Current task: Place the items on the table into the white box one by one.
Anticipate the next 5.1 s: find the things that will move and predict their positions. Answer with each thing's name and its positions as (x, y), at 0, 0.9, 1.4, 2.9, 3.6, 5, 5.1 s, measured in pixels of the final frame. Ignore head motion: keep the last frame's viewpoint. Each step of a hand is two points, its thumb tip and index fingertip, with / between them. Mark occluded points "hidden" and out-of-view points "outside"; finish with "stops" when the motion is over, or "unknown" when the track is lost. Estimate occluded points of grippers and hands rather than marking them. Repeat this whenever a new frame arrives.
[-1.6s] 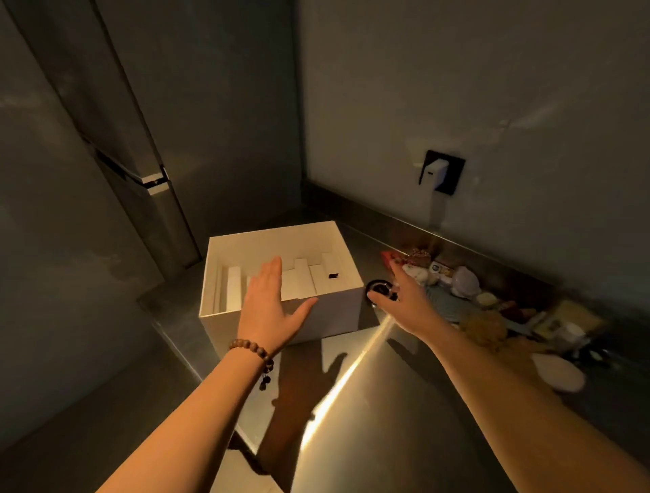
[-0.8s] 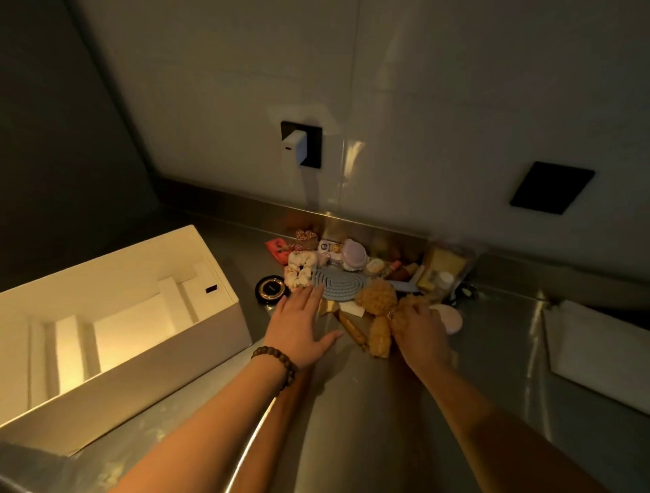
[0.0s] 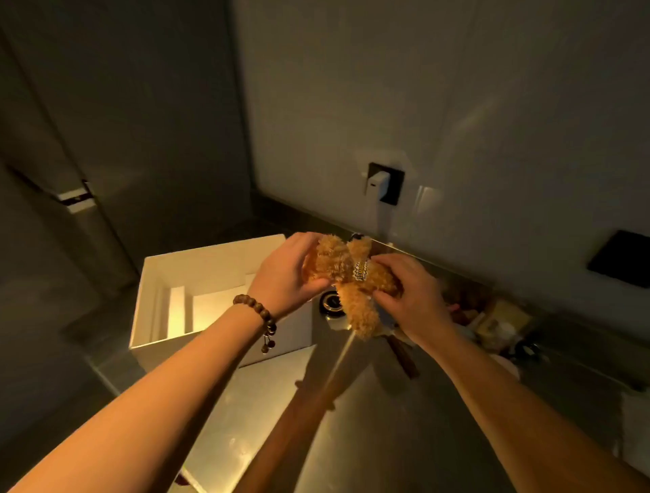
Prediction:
brown teddy bear: (353, 274) (219, 301) (221, 314) (229, 306) stops
light blue hairbrush: (398, 312) (398, 312) (398, 312) (398, 312) (407, 328) (400, 277) (378, 253)
yellow comb with brown handle: (400, 354) (400, 354) (400, 354) (400, 354) (361, 328) (355, 296) (329, 269)
left hand: (335, 278)/(328, 239) (198, 298)/(208, 279) (206, 319)/(205, 307) (403, 353)/(401, 316) (390, 382)/(378, 356) (339, 309)/(337, 302) (312, 288)/(311, 282)
right hand: (372, 291)/(370, 259) (224, 296)/(218, 289) (234, 310)/(228, 304) (426, 331)/(429, 304) (427, 352)/(436, 345) (412, 313)/(422, 306) (394, 289)/(403, 280)

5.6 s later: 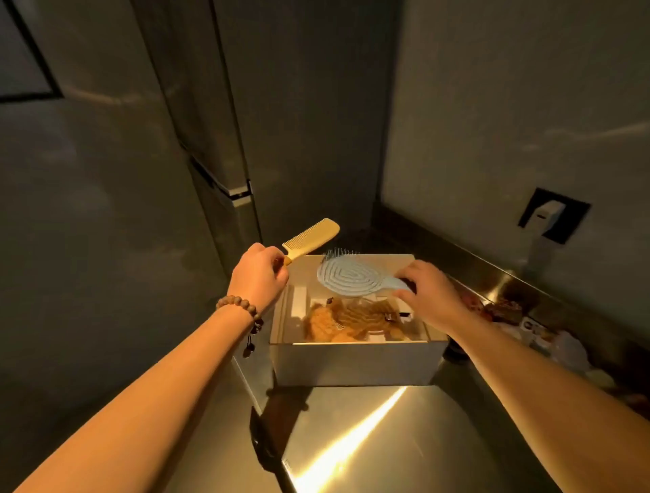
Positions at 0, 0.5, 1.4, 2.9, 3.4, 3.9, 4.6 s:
light blue hairbrush: (361, 278) (327, 294) (340, 292) stops
yellow comb with brown handle: (307, 241) (300, 243) (324, 239) (336, 281) stops
round black compact with gold ring: (466, 341) (466, 341) (466, 341) (466, 341) (466, 341) (472, 343) (480, 347)
round lilac case: (569, 351) (569, 351) (569, 351) (569, 351) (569, 351) (560, 349) (548, 350)
left hand: (288, 263)/(286, 257) (278, 259)/(278, 253) (311, 231)/(316, 205) (348, 278)/(333, 243) (510, 339)/(496, 293) (498, 365)/(469, 315) (490, 360)/(471, 323)
right hand: (393, 287)/(392, 272) (354, 297)/(352, 287) (339, 244)/(330, 235) (376, 272)/(383, 251) (586, 361)/(588, 342) (548, 359)/(572, 333) (536, 352)/(562, 331)

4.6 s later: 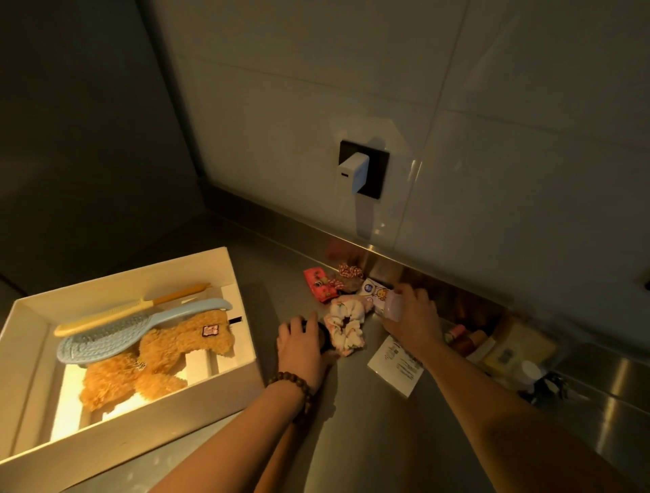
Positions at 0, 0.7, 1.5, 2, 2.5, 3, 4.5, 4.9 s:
round black compact with gold ring: (320, 335) (180, 315) (202, 363) (185, 376) (185, 376) (185, 376) hidden hidden
round lilac case: (393, 306) (300, 277) (267, 278) (251, 272) (181, 287) (170, 294) hidden (223, 353)
left hand: (334, 343)/(313, 307) (216, 334)/(211, 274) (210, 381)/(243, 337) (204, 330)/(218, 284) (169, 284)/(173, 266) (157, 290)/(182, 272) (297, 304)/(290, 258) (404, 371)/(394, 332)
right hand: (378, 316)/(398, 288) (281, 304)/(286, 252) (249, 299)/(258, 249) (231, 297)/(244, 246) (168, 307)/(176, 249) (170, 301)/(160, 285) (383, 298)/(388, 277) (499, 393)/(499, 380)

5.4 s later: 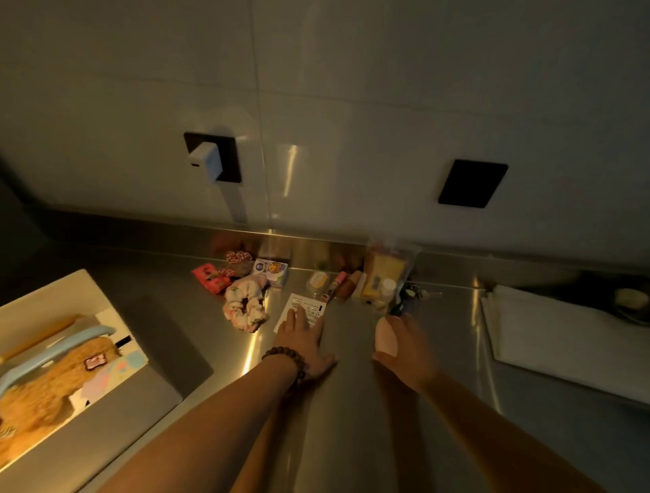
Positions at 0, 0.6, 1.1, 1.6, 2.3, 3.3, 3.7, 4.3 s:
pink oval case: (386, 336) (319, 335) (320, 326) (335, 330) (273, 281) outside outside outside
pale pink floral scrunchie: (246, 302) (239, 288) (268, 308) (296, 321) (204, 241) outside outside outside
flat white sachet: (302, 312) (302, 312) (285, 336) (256, 337) (197, 339) hidden hidden outside
left hand: (337, 355)/(321, 312) (276, 316)/(259, 282) (266, 319)/(251, 293) (296, 336)/(270, 299) (206, 262)/(177, 237) outside outside outside
right hand: (372, 352)/(388, 313) (323, 352)/(315, 308) (324, 345)/(316, 305) (337, 351)/(331, 309) (272, 303)/(266, 257) outside outside outside

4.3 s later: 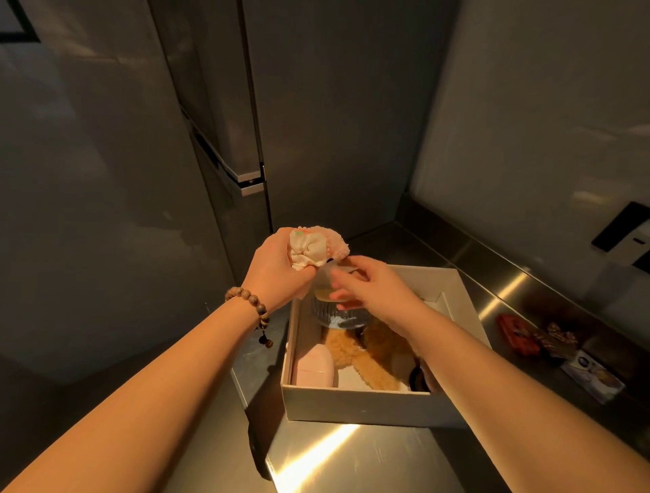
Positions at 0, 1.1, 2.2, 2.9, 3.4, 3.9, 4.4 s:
pale pink floral scrunchie: (317, 247) (362, 357) hidden (362, 360) stops
flat white sachet: (323, 280) (391, 358) hidden (382, 359) stops
small printed white carton: (593, 376) (593, 376) hidden (590, 371) (581, 382) (591, 462) (625, 484)
red checked and brown scrunchies: (558, 341) (558, 341) (558, 341) (558, 341) (565, 362) (570, 430) (571, 437)
red packet: (518, 334) (518, 334) hidden (514, 322) (504, 335) hidden hidden
left hand: (320, 259)/(307, 235) (333, 289)/(330, 258) (476, 329)/(465, 281) (575, 365)/(541, 317) (575, 375)/(554, 350) (583, 452)/(560, 410) (579, 461)/(567, 419)
right hand: (327, 272)/(331, 259) (355, 346)/(361, 333) (517, 331)/(510, 317) (590, 382)/(594, 358) (580, 390)/(592, 366) (583, 467)/(601, 441) (607, 488)/(628, 467)

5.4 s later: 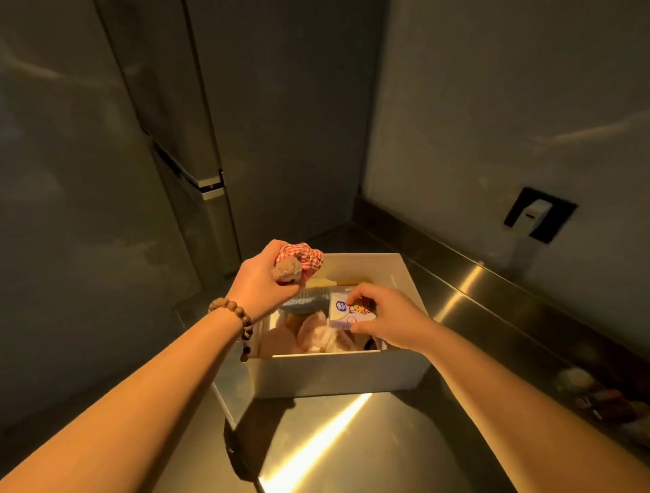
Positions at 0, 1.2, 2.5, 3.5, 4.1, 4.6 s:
small printed white carton: (351, 309) (320, 364) stops
red checked and brown scrunchies: (297, 261) (321, 274) (347, 306) stops
red packet: hidden (333, 293) (315, 283) (276, 318) (268, 293) (264, 300)
left hand: (306, 282)/(296, 251) (330, 296)/(326, 258) (318, 291)/(318, 262) (252, 295)/(247, 272) (245, 296)/(241, 272) (245, 299)/(242, 276)
right hand: (342, 325)/(344, 303) (329, 279)/(327, 273) (320, 291)/(316, 265) (270, 329)/(273, 308) (268, 309)/(263, 287) (274, 310)/(265, 298)

